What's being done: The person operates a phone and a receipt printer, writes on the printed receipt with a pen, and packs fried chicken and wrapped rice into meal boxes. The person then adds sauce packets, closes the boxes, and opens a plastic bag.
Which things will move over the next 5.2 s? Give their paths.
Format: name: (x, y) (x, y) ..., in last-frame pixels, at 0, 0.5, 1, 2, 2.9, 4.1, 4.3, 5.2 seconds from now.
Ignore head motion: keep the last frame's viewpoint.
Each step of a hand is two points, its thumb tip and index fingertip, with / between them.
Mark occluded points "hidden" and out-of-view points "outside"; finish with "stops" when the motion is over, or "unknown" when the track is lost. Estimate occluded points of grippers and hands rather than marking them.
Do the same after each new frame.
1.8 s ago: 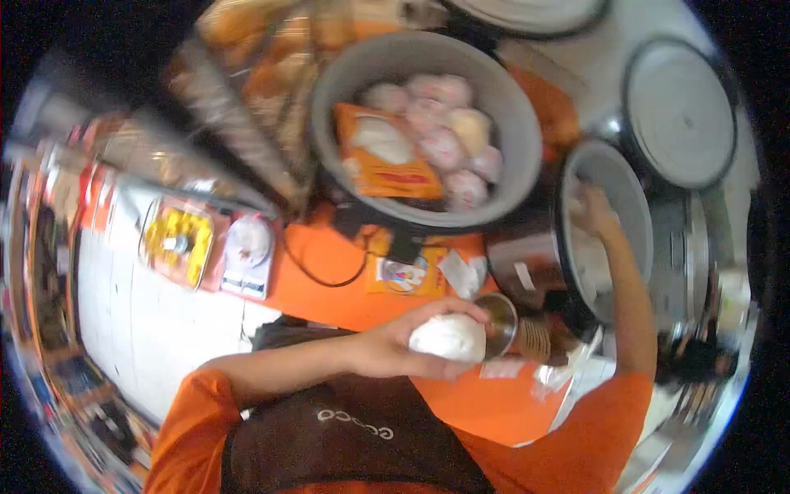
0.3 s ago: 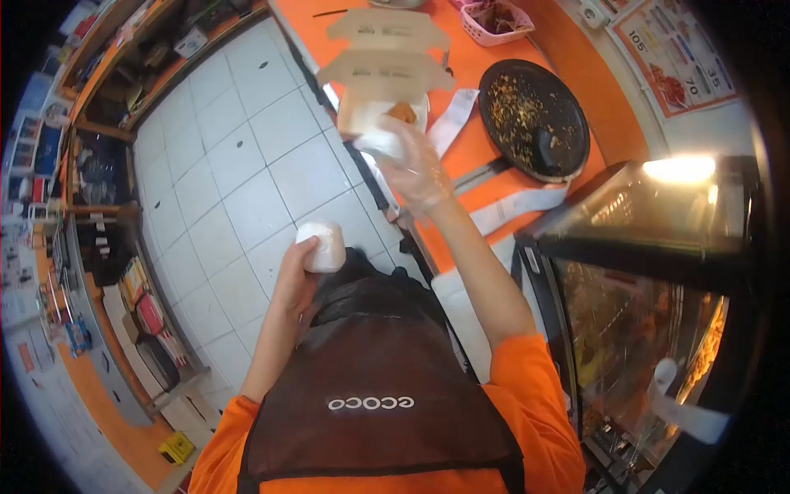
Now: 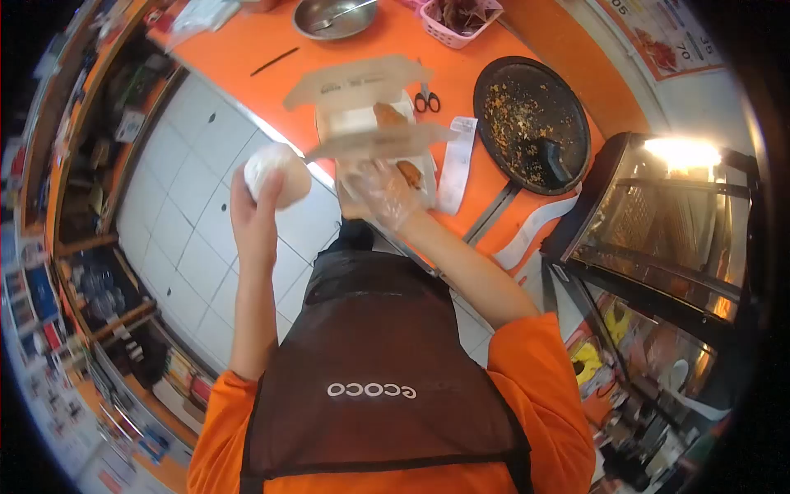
wrapped rice ball: (278, 177) (357, 113) (359, 112) (364, 95) stops
wrapped rice ball: (355, 180) (357, 174) (353, 148) stops
cardboard meal box: (363, 105) (363, 105) (373, 100) (379, 98) (378, 78) stops
left hand: (273, 170)/(268, 158) (361, 111)/(351, 95) (357, 107)/(357, 89) (361, 91)/(364, 79) outside outside outside outside
right hand: (367, 192)/(351, 179) (361, 197)/(348, 184) (431, 209)/(433, 209) (428, 185)/(427, 192) (458, 179)/(449, 185) (467, 164)/(460, 170) (470, 168)/(463, 174) (451, 181)/(447, 180)

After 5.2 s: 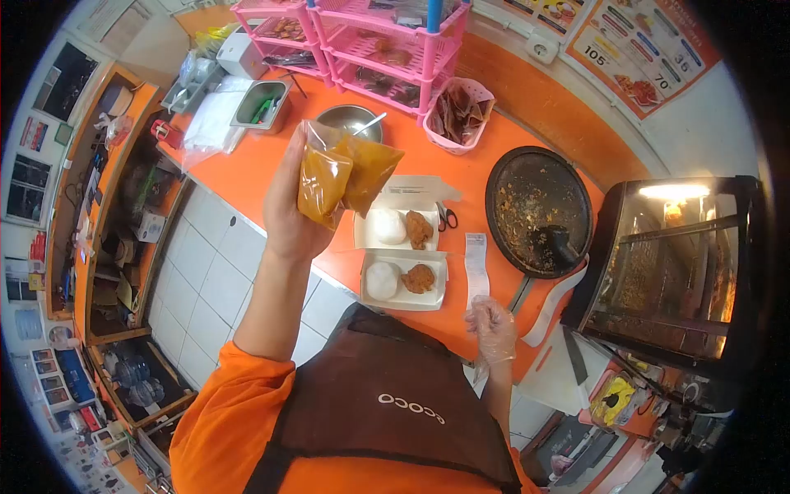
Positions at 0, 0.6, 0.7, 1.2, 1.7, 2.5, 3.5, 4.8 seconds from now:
orange sauce packet: (368, 170) (365, 187) (365, 190) (364, 199) (370, 207) stops
orange sauce packet: (322, 180) hidden hidden hidden (366, 282) hidden hidden hidden
left hand: (281, 136)/(323, 125) (504, 489)/outside (490, 485)/outside (387, 212)/(371, 201) (375, 290)/(378, 275) (396, 279)/(397, 263) (559, 414)/(568, 403) (621, 406)/(612, 396)
right hand: (477, 306)/(474, 303) (467, 319)/(463, 318) (465, 320)/(462, 318) (475, 319)/(471, 316) (477, 320)/(475, 315) (470, 347)/(467, 346) (623, 414)/(623, 410) (681, 390)/(689, 403)

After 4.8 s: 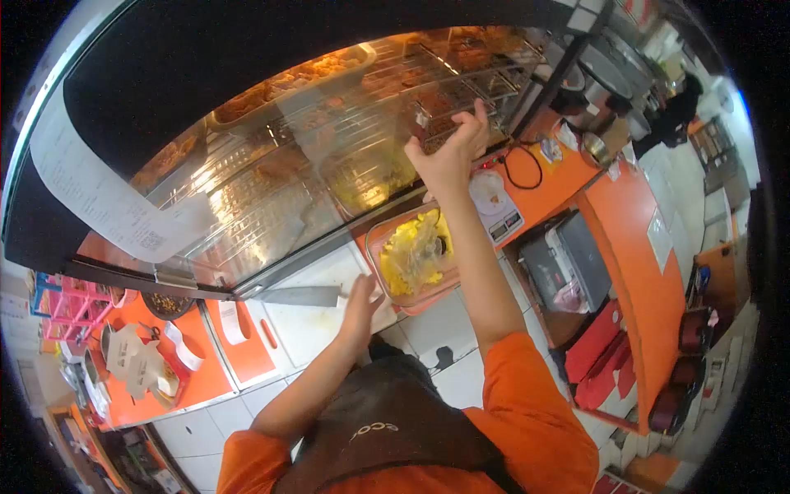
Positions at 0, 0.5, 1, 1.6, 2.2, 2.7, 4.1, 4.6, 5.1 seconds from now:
cardboard meal box: (158, 377) (158, 377) (158, 377) (161, 387) (157, 395) stops
printed receipt: (184, 347) (184, 347) (184, 347) (184, 347) (139, 363) (126, 393) (127, 399) hidden hidden
left hand: (365, 275)/(370, 271) (256, 372)/(258, 359) (202, 446)/(203, 434) (160, 425)/(159, 418) (130, 413)/(130, 407) (108, 408)/(106, 403) (128, 414)/(114, 394) unknown
right hand: (416, 136)/(456, 115) (426, 189)/(451, 178) (206, 407)/(208, 401) (173, 380)/(175, 373) (124, 358)/(121, 350) (121, 400)/(119, 395) (121, 404)/(120, 403) stops

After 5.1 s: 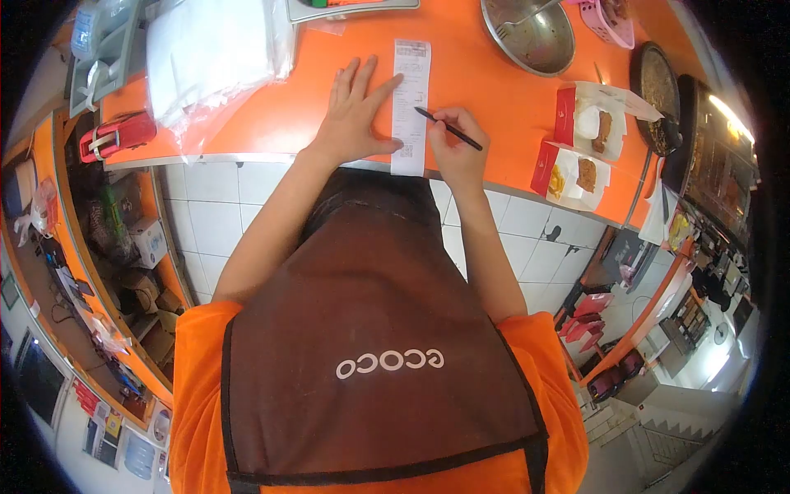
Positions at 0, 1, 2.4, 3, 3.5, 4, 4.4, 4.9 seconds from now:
printed receipt: hidden (410, 108) (412, 94) (421, 75) stops
black pen: (448, 128) (440, 131) (463, 55) stops
right hand: (435, 125)/(437, 117) (429, 128)/(431, 122) (487, 117)/(485, 87) (604, 191)/(606, 188) (596, 190)/(596, 176) (610, 203)/(608, 180) (606, 206)/(605, 182) (599, 201)/(601, 180)

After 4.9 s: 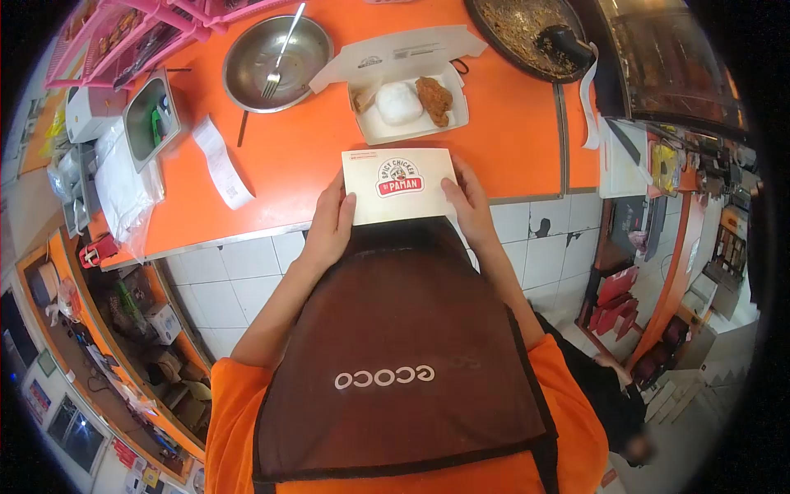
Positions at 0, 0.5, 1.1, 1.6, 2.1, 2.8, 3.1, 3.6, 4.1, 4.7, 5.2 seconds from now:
left hand: (352, 194)/(350, 166) (349, 193)/(348, 163) (345, 198)/(340, 168) (351, 199)/(349, 166) (366, 215)/(376, 182) (345, 156)/(344, 120) (364, 75)/(361, 60) (370, 104)/(354, 97) (364, 72)/(360, 82) (367, 105)/(357, 80) (388, 118)/(399, 78)
right hand: (442, 186)/(449, 157) (440, 181)/(444, 153) (437, 184)/(436, 164) (420, 203)/(417, 167) (419, 212)/(407, 183) (448, 122)/(457, 82) (458, 52)/(457, 46) (450, 98)/(451, 91) (476, 74)/(464, 79) (466, 118)/(465, 87) (446, 120)/(439, 84)

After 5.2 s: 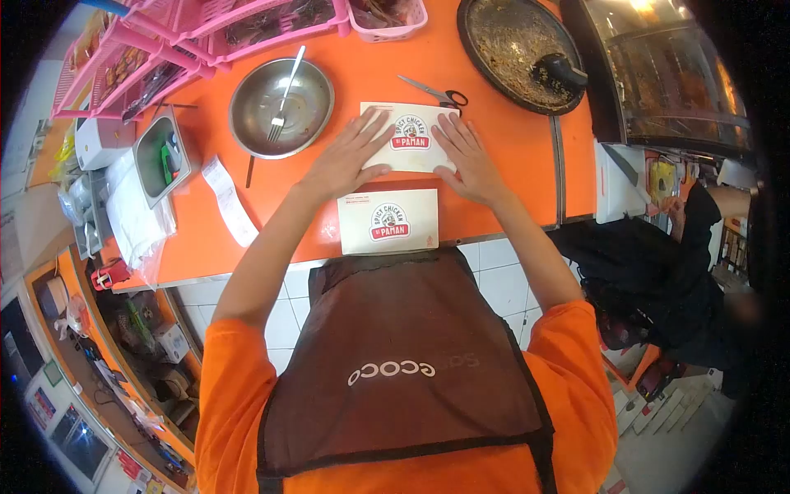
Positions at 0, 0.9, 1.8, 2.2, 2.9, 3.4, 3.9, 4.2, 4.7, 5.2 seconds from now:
cardboard meal box: (410, 137) (409, 133) (410, 132) (409, 136) (409, 140) (415, 156) (389, 221) (360, 186) (343, 188) (343, 188)
left hand: (386, 165)/(396, 126) (390, 166)/(403, 134) (397, 166)/(412, 130) (391, 162)/(408, 134) (386, 173)/(408, 142) (381, 202)/(414, 171) (364, 245)/(342, 205) (325, 208)/(303, 172) (208, 301)/(203, 289) (119, 272)/(111, 266)
right hand: (441, 164)/(434, 129) (421, 167)/(418, 136) (425, 164)/(419, 136) (438, 163)/(426, 139) (440, 168)/(430, 142) (447, 194)/(442, 169) (435, 225)/(436, 210) (409, 196)/(406, 190) (417, 263)/(419, 262) (316, 282)/(326, 279)

